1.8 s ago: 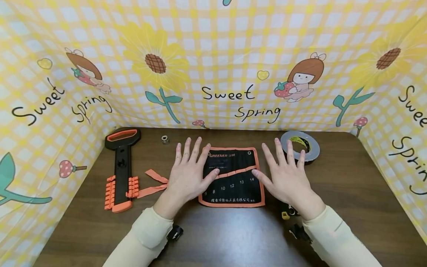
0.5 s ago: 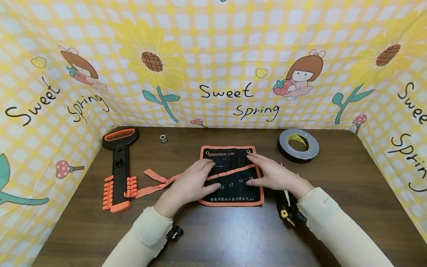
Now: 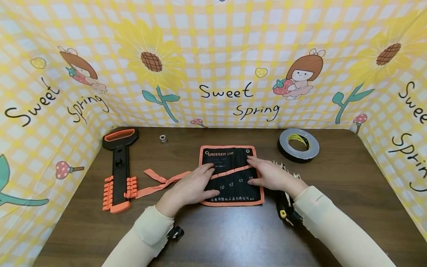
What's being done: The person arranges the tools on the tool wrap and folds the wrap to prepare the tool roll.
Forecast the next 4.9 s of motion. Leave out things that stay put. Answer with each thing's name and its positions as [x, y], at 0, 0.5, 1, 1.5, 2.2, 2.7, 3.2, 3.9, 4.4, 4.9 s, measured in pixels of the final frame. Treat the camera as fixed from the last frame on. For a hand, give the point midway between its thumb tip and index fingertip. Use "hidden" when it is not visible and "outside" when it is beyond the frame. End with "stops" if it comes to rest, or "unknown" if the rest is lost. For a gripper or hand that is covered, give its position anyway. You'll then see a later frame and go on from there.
left hand: [210, 179] [210, 176] [210, 174] [210, 173] [207, 182] [204, 178] [202, 173] [207, 192] [202, 187] [201, 186]
right hand: [240, 169] [242, 176] [243, 181] [243, 172] [244, 170] [247, 176] [248, 186] [242, 177] [244, 183] [243, 185]

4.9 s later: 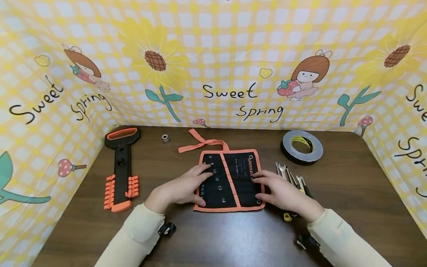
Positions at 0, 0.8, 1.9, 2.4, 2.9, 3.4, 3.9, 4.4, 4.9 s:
black screwdriver with yellow end cap: [286, 211] [286, 211] [286, 211] [281, 193] [283, 190] [291, 184] [285, 182] [275, 188] [274, 195]
right hand: [246, 187] [269, 186] [273, 202] [274, 201] [278, 196] [287, 190] [283, 188] [276, 190] [275, 191]

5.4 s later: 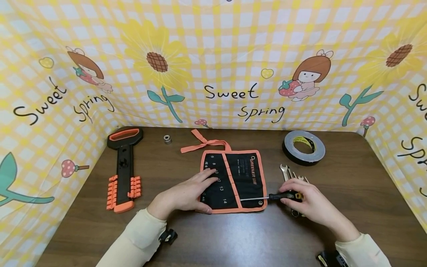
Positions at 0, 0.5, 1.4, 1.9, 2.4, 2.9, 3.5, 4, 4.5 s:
black screwdriver with yellow end cap: [272, 197] [266, 197] [253, 200] [247, 199] [243, 199] stops
right hand: [272, 196] [264, 197] [251, 197] [247, 197] [244, 197] [249, 197] [247, 195] [248, 198] [245, 197]

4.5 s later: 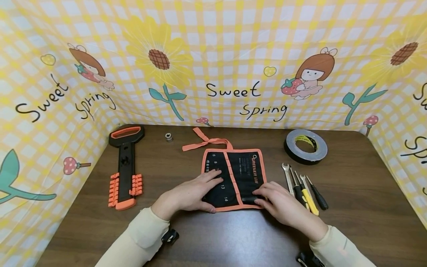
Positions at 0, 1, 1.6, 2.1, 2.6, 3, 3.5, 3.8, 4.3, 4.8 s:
right hand: [246, 196] [243, 197] [260, 186] [278, 186] [281, 188] [279, 188] [277, 189] [277, 189] [279, 186] [281, 184]

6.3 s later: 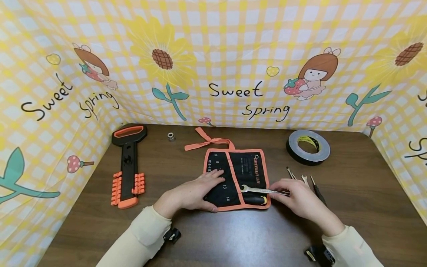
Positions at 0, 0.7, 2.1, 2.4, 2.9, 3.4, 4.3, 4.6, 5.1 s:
large silver combination wrench: [266, 191] [259, 189] [255, 186] [255, 186] [250, 188] [243, 188] stops
right hand: [261, 192] [256, 189] [264, 186] [264, 186] [259, 188] [253, 187] [246, 187] [252, 187] [270, 188]

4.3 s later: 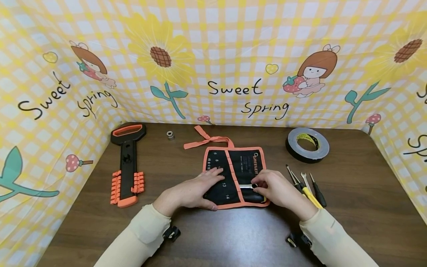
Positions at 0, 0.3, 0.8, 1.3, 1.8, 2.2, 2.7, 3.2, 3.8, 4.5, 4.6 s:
black flathead screwdriver: [298, 187] [298, 187] [298, 187] [298, 187] [298, 187] [297, 189] [296, 188] [297, 182] [288, 177] [274, 175] [271, 176]
right hand: [245, 185] [251, 185] [269, 186] [281, 186] [293, 191] [289, 194] [289, 194] [291, 189] [282, 182] [269, 178] [267, 178]

